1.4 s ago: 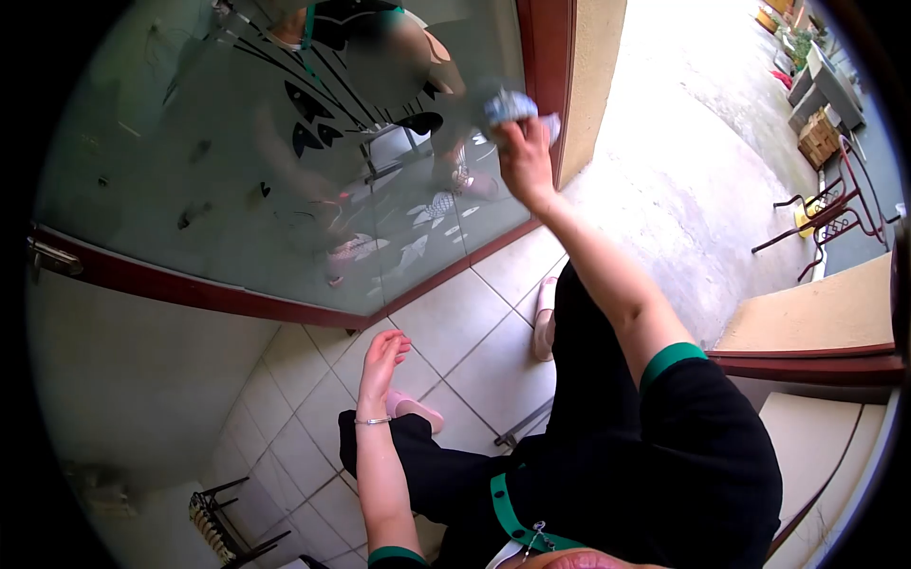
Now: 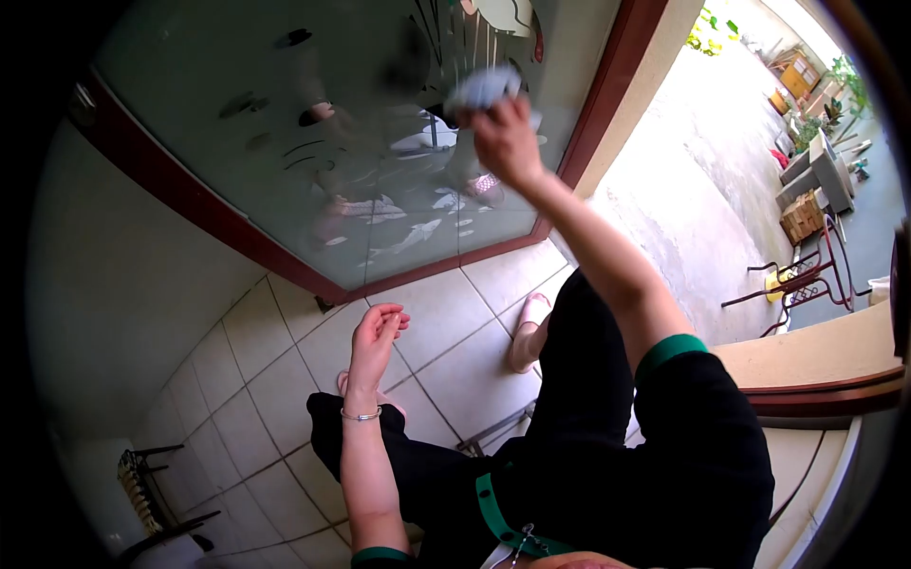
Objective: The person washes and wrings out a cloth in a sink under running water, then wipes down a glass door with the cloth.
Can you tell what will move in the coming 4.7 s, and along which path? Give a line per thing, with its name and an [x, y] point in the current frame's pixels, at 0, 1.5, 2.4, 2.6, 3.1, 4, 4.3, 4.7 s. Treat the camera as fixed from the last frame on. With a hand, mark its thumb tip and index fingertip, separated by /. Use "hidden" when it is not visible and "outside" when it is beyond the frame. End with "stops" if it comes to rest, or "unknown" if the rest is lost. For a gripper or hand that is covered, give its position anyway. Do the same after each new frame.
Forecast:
blue and white cloth: [483, 92] [402, 47] hidden hidden hidden [280, 120] outside outside
left hand: [397, 317]/[401, 312] [394, 323]/[397, 319] [387, 320]/[390, 316] [395, 315]/[396, 311] [395, 318]/[397, 314] [392, 332]/[392, 325] [398, 337]/[395, 331] [403, 345]/[401, 340]
right hand: [490, 131]/[473, 120] [421, 61]/[396, 60] unknown

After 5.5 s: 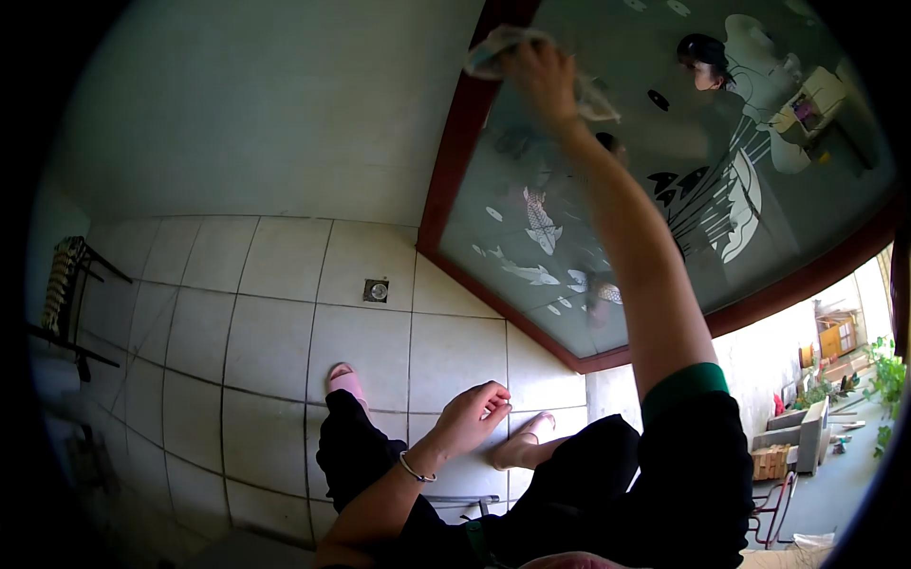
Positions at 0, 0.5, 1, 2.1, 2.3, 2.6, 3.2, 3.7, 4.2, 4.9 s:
blue and white cloth: [515, 54] [588, 72] [564, 223] [751, 219] [708, 212] [597, 304] [665, 324] [713, 333] [605, 353] [617, 307]
left hand: [510, 408]/[505, 400] [506, 405]/[501, 397] [506, 429]/[500, 421] [496, 483]/[477, 500] [500, 469]/[481, 483] [504, 453]/[493, 446] [504, 400]/[500, 387] [480, 393]/[475, 378] stops
right hand: [524, 77]/[507, 59] [594, 98]/[579, 82] [579, 230]/[569, 223] [751, 210]/[764, 188] [699, 241]/[700, 230] [592, 313]/[589, 308] [648, 327]/[659, 327] [707, 334]/[724, 337] [605, 350]/[618, 359] [634, 317]/[625, 305]

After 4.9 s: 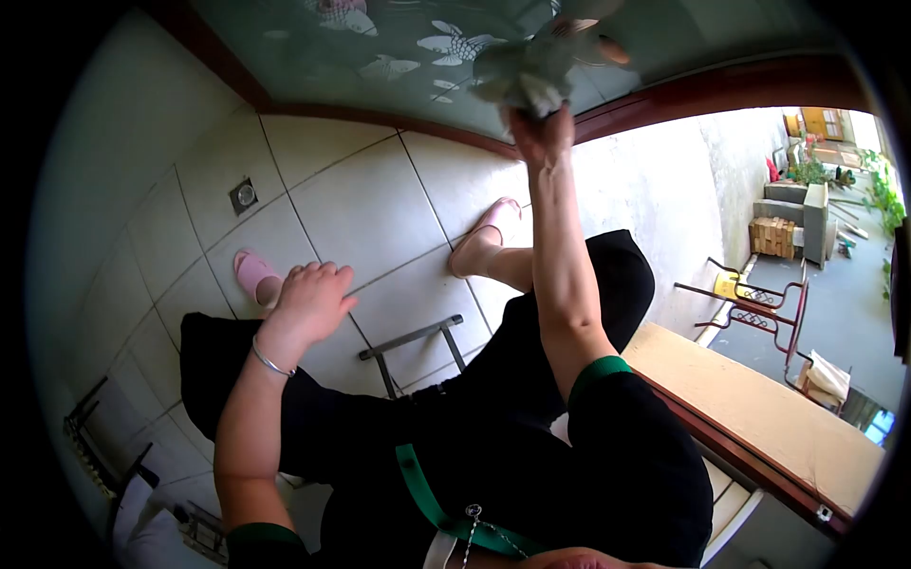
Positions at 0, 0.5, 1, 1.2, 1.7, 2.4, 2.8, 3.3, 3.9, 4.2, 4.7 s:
blue and white cloth: [527, 78] [566, 120] [466, 135] [400, 125] [525, 151] [508, 67] [494, 93] [546, 43] [482, 1] [418, 67] [421, 8]
left hand: [349, 301]/[339, 283] [350, 313]/[339, 297] [347, 309]/[339, 288] [344, 314]/[336, 288] [354, 325]/[343, 301] [355, 316]/[344, 298] [360, 316]/[349, 297] [362, 323]/[352, 302] [358, 326]/[351, 301] [357, 326]/[350, 299] [343, 324]/[346, 301]
right hand: [560, 87]/[540, 73] [537, 116]/[573, 105] [456, 133]/[462, 127] [393, 124]/[403, 118] [537, 138]/[534, 136] [531, 65]/[558, 62] [509, 92]/[518, 85] [488, 47]/[497, 28] [430, 47]/[428, 18] [399, 80]/[392, 55] [395, 35]/[394, 17]

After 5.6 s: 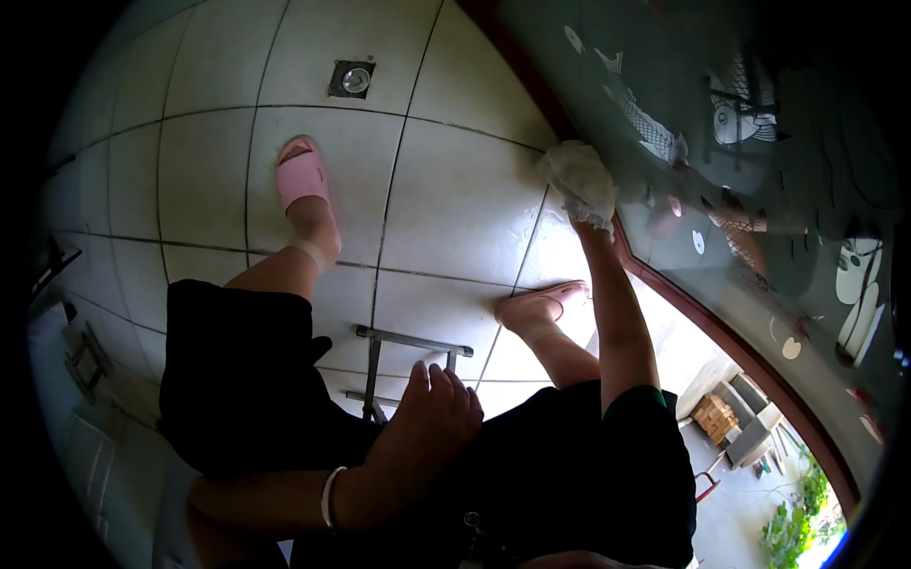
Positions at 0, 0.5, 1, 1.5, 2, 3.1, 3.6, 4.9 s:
blue and white cloth: [581, 182] [492, 28] outside [554, 4] [627, 33] [581, 151] hidden [652, 281]
left hand: [453, 420]/[459, 387] [438, 407]/[447, 368] [442, 418]/[450, 381] [456, 443]/[464, 406] [451, 444]/[456, 405] [459, 443]/[473, 404] [464, 438]/[480, 405] [435, 445]/[454, 411]
right hand: [559, 166]/[567, 160] [473, 23]/[476, 21] outside [553, 17]/[550, 1] [595, 21]/outside [561, 143]/[576, 133] [769, 205]/[780, 208] [628, 274]/[634, 265]

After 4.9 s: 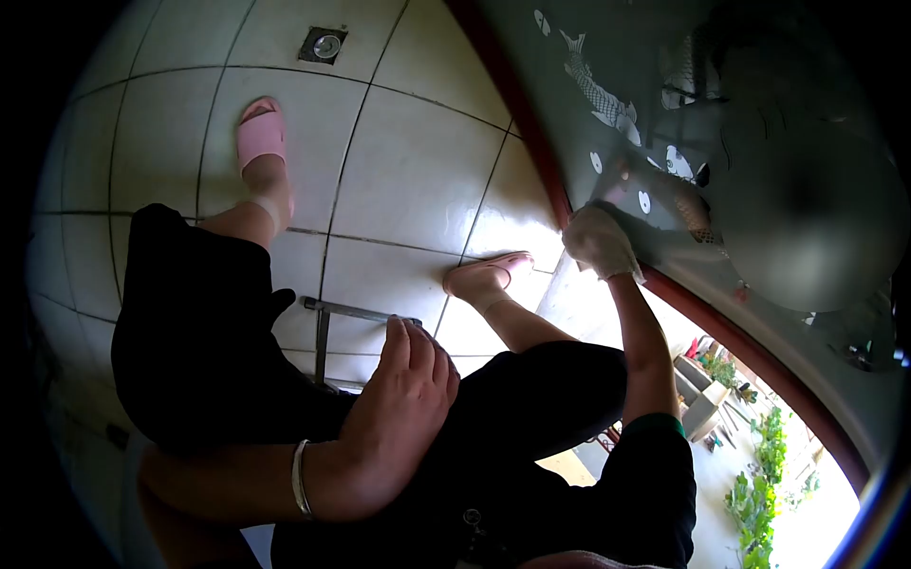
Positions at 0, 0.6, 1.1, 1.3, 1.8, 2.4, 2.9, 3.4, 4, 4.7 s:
blue and white cloth: [601, 242] [484, 27] [562, 191] [604, 266] [582, 303] [595, 320] hidden hidden [799, 168] hidden
left hand: [411, 386]/[430, 346] [418, 374]/[422, 329] [416, 377]/[426, 332] [417, 361]/[430, 331] [525, 353]/[580, 279] [567, 364]/[599, 312] [556, 290]/[572, 262] [558, 318]/[569, 294] [561, 286]/[568, 259] [562, 322]/[567, 288]
right hand: [577, 236]/[583, 228] [461, 36]/[476, 34] [536, 181]/[544, 166] [579, 256]/[587, 241] [566, 324]/[559, 288] [613, 327]/[609, 280] unknown

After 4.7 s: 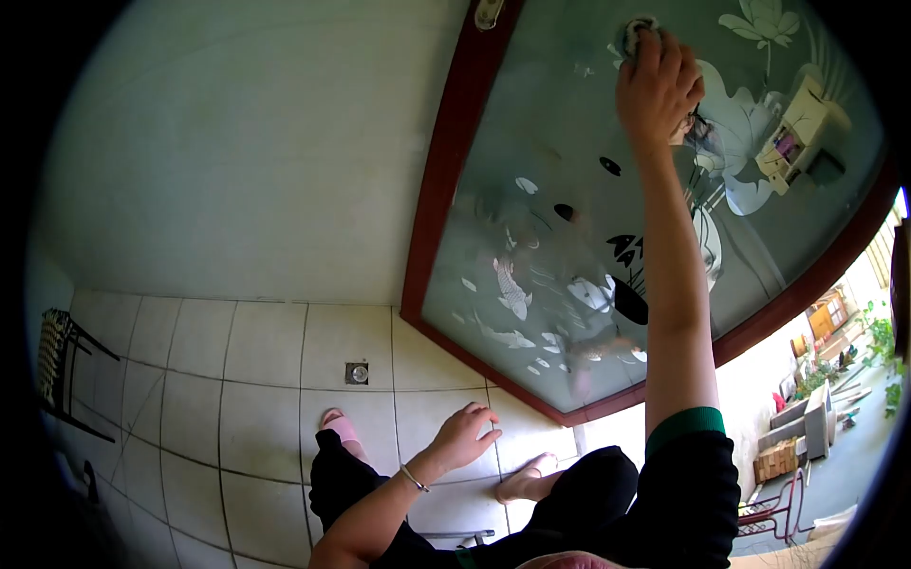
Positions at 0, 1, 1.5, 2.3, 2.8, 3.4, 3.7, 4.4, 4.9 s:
blue and white cloth: [643, 40] [501, 81] [523, 96] [798, 78] [793, 19] [812, 65] [834, 241] [677, 351] [690, 413]
left hand: [498, 434]/[494, 422] [498, 433]/[494, 422] [493, 433]/[489, 422] [486, 423]/[482, 414] [504, 429]/[500, 421] [493, 425]/[489, 418] [469, 446]/[464, 438] [458, 522]/[452, 511] [369, 461]/[362, 441]
right hand: [632, 57]/[643, 32] [498, 80]/[496, 67] [534, 70]/[532, 56] [811, 85]/[809, 67] [786, 18]/[793, 20] [813, 84]/[816, 59] [855, 219]/[870, 208] [675, 367]/[677, 356] [696, 418]/[699, 405]

